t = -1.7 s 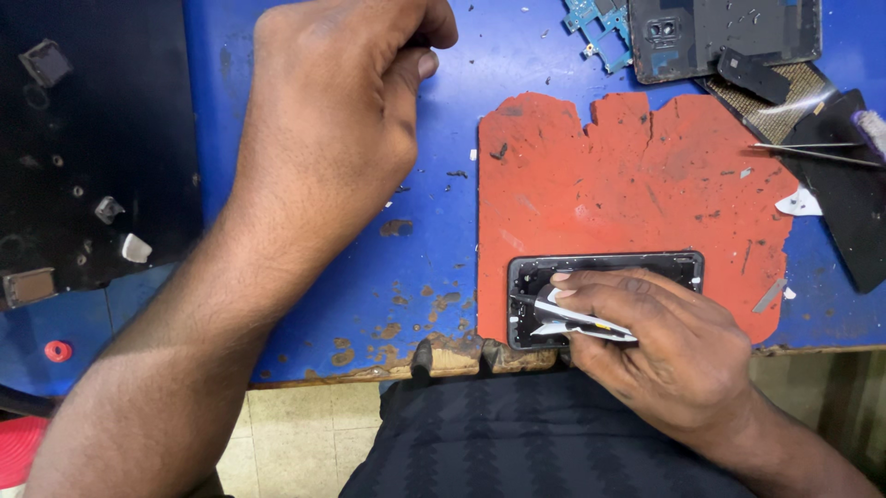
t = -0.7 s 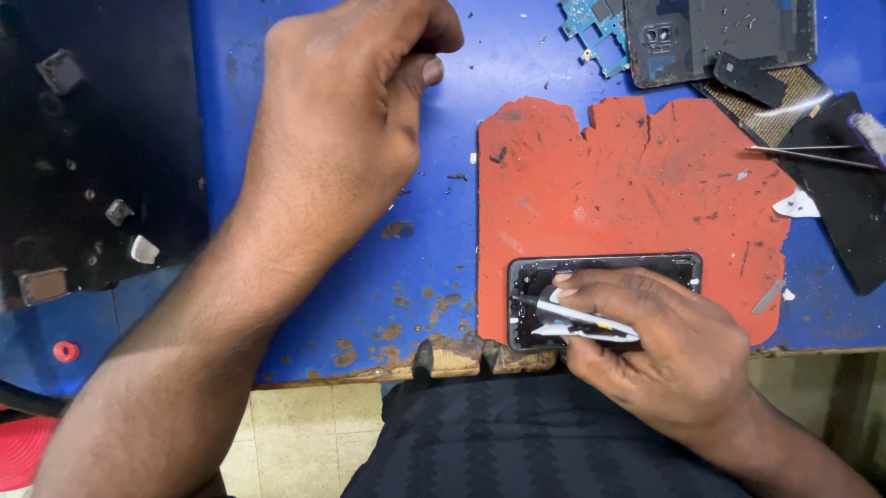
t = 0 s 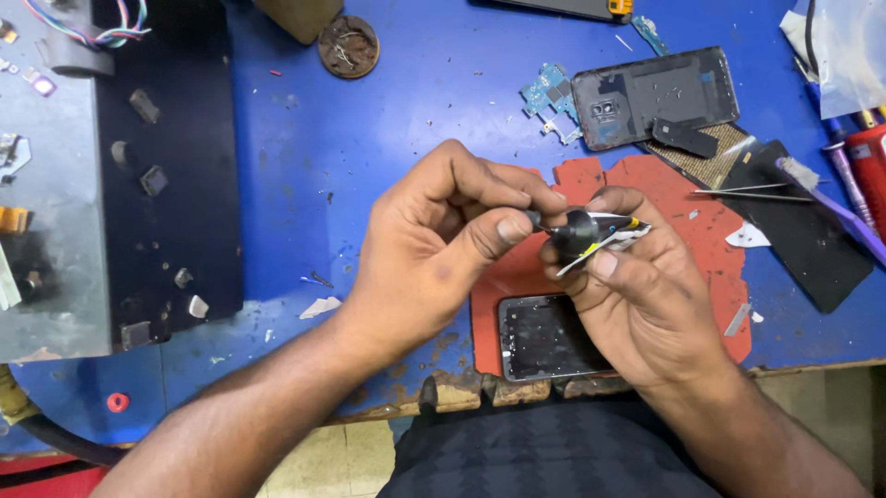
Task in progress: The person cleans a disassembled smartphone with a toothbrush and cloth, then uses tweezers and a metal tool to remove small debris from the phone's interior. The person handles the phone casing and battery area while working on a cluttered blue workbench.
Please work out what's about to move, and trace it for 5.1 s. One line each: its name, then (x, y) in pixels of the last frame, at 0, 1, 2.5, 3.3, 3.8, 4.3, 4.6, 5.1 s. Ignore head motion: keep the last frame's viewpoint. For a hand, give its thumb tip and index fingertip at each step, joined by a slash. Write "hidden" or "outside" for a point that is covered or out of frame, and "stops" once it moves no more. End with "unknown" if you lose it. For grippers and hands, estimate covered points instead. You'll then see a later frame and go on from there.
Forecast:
black glue tube with yellow label: (598, 232) (614, 246) (794, 123) stops
small black glue cap: (532, 220) (531, 230) (752, 69) stops
metal tweezers: (756, 192) (756, 192) (800, 176) (641, 142) (613, 159) (636, 152) stops
purple toothbrush: (839, 212) (839, 212) hidden (661, 240) (787, 230) stops
left hand: (518, 218)/(509, 213) (523, 222)/(501, 219) (448, 168)/(463, 150) (488, 275)/(514, 235) (485, 285)/(510, 238) (508, 246)/(509, 221) (522, 238)/(514, 219) (518, 235)/(514, 221)
right hand: (602, 257)/(602, 218) (584, 259)/(619, 221) (837, 178)/(837, 163) (632, 160)/(640, 115) (604, 173)/(620, 131) (630, 158)/(649, 124) (632, 161)/(649, 131) (634, 165)/(653, 133)

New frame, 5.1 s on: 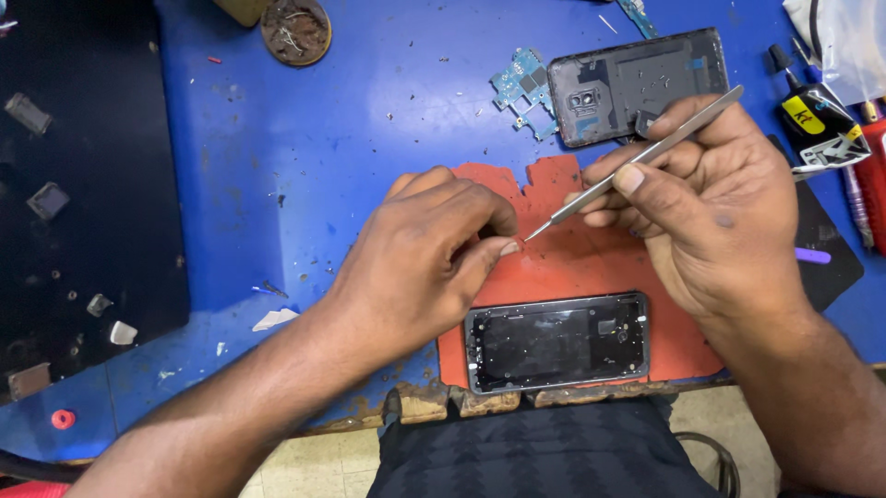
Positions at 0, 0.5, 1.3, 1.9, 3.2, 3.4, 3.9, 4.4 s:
metal tweezers: (637, 162) (638, 162) (587, 282) (593, 319) (633, 301) (633, 301) (586, 245) (512, 278)
left hand: (503, 248)/(498, 234) (500, 243)/(507, 223) (451, 185)/(452, 179) (296, 202)/(305, 186) (487, 353)/(485, 349) (485, 355)/(482, 347) (418, 372)/(412, 364) (437, 422)/(436, 398)
right hand: (634, 171)/(657, 135) (633, 167)/(659, 138) (606, 337)/(603, 327) (623, 373)/(617, 367) (628, 307)/(668, 285) (627, 307)/(667, 285) (575, 250)/(602, 210) (513, 292)/(514, 249)

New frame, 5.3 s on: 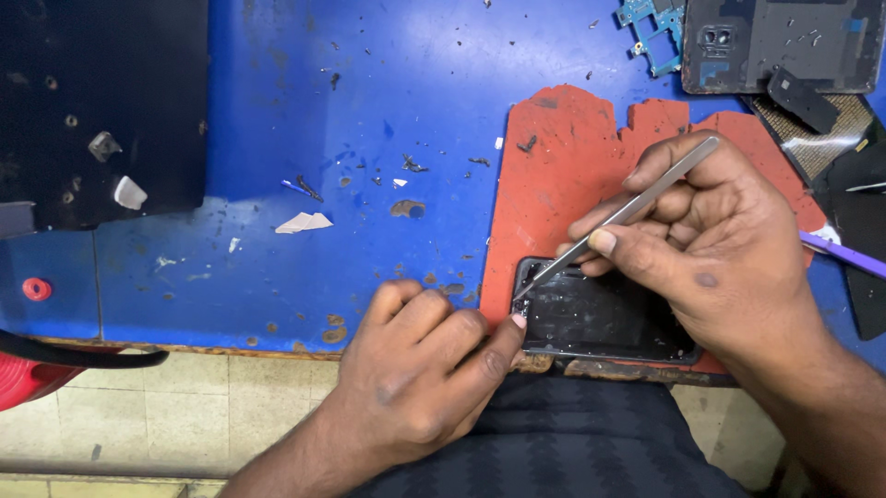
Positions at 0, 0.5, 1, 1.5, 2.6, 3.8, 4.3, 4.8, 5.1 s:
metal tweezers: (619, 217) (650, 203) (696, 287) (682, 323) (678, 323) (679, 321) (847, 258) (683, 387) (660, 387)
left hand: (503, 353)/(517, 329) (503, 351)/(515, 311) (506, 346)/(517, 319) (501, 351)/(515, 325) (501, 353)/(517, 326) (505, 354)/(518, 326) (488, 346)/(507, 326) (534, 364)/(543, 252) (536, 356)/(545, 246)
right hand: (616, 229)/(635, 183) (644, 210)/(674, 164) (655, 291)/(702, 266) (636, 325)/(655, 302) (628, 323)/(645, 302) (635, 320)/(663, 296) (870, 280)/(835, 247) (632, 381)/(661, 365) (602, 379)/(618, 354)

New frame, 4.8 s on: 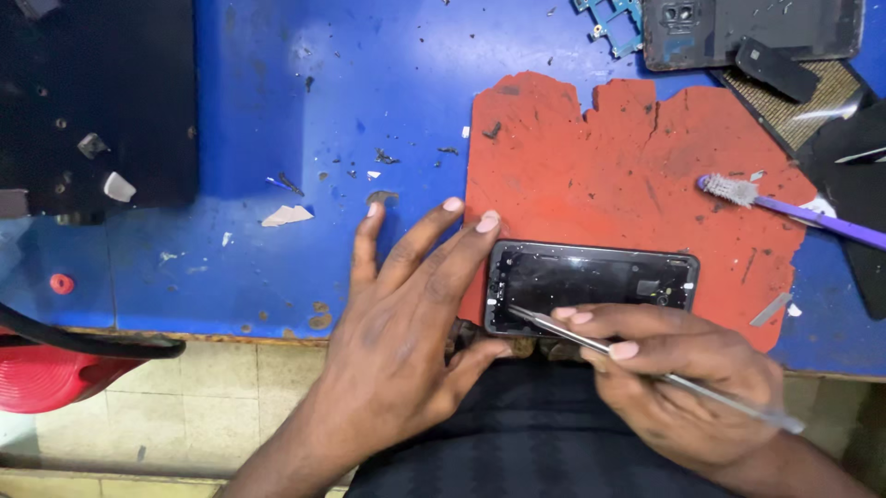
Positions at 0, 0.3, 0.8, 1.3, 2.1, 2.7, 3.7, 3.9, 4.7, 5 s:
opened black smartphone: (592, 289) (592, 289) (592, 289) (592, 289) (592, 289) (592, 289) (590, 302) (584, 307) (759, 183) (745, 187)
metal tweezers: (655, 369) (625, 368) (621, 367) (623, 374) (622, 369) (621, 379) (697, 319) (673, 322) outside outside
left hand: (498, 348)/(485, 232) (500, 340)/(486, 226) (499, 337)/(487, 221) (500, 338)/(488, 219) (499, 339)/(489, 220) (502, 338)/(489, 218) (536, 371)/(560, 258) (561, 387)/(592, 279) outside outside
right hand: (607, 365)/(628, 346) (573, 363)/(576, 334) (574, 357)/(583, 328) (565, 366)/(568, 331) (567, 360)/(575, 326) (563, 370)/(581, 342) (643, 375)/(659, 237) (646, 378)/(647, 242) outside/(865, 155) outside/(875, 169)

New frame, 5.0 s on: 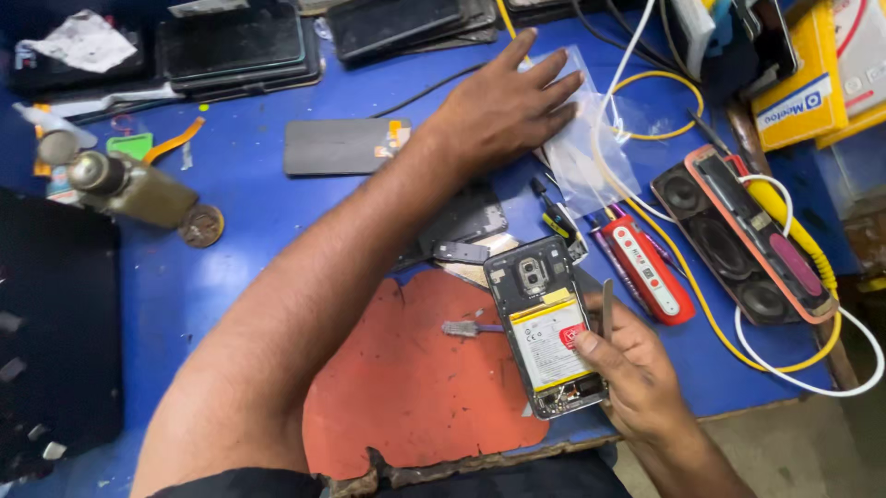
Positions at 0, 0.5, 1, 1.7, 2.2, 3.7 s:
opened black smartphone: (545, 328) (548, 335) (507, 356) (447, 398) (415, 411) (414, 402)
metal tweezers: (606, 318) (628, 344) (525, 366) (517, 372) (499, 387) (472, 381)
clear plastic bag: (584, 131) (520, 122) (381, 387) (406, 439) (376, 442) (396, 448)
left hand: (550, 116)/(567, 94) (459, 129)/(468, 87) (367, 450)/(383, 402) (373, 466)/(353, 418) (410, 444)/(418, 407) (386, 469)/(395, 456)
right hand: (581, 333)/(564, 305) (586, 360)/(577, 331) (526, 386)/(534, 360) (479, 408)/(470, 364) (460, 422)/(444, 376) (441, 458)/(426, 370)

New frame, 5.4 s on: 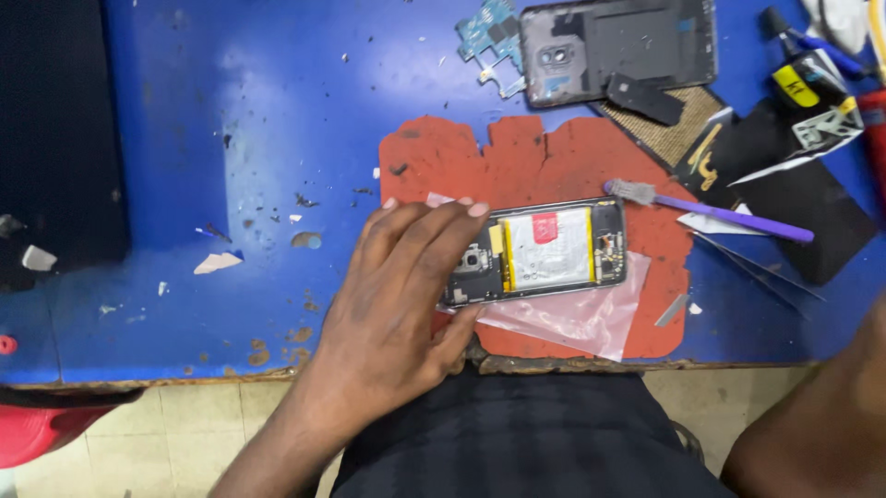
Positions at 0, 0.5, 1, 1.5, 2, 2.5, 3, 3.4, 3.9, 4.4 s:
purple metal screwdriver: hidden (587, 318) (547, 320) (564, 345) (576, 335) (564, 321) (553, 300) (580, 301) (608, 301) (542, 295)
left hand: (472, 312)/(473, 210) (478, 309)/(472, 209) (477, 311)/(474, 212) (478, 312)/(479, 213) (413, 220)/(447, 181) (439, 171)/(476, 156) (450, 175)/(482, 167) (496, 220)/(510, 202) (502, 246)/(514, 233) (500, 255)/(508, 237)

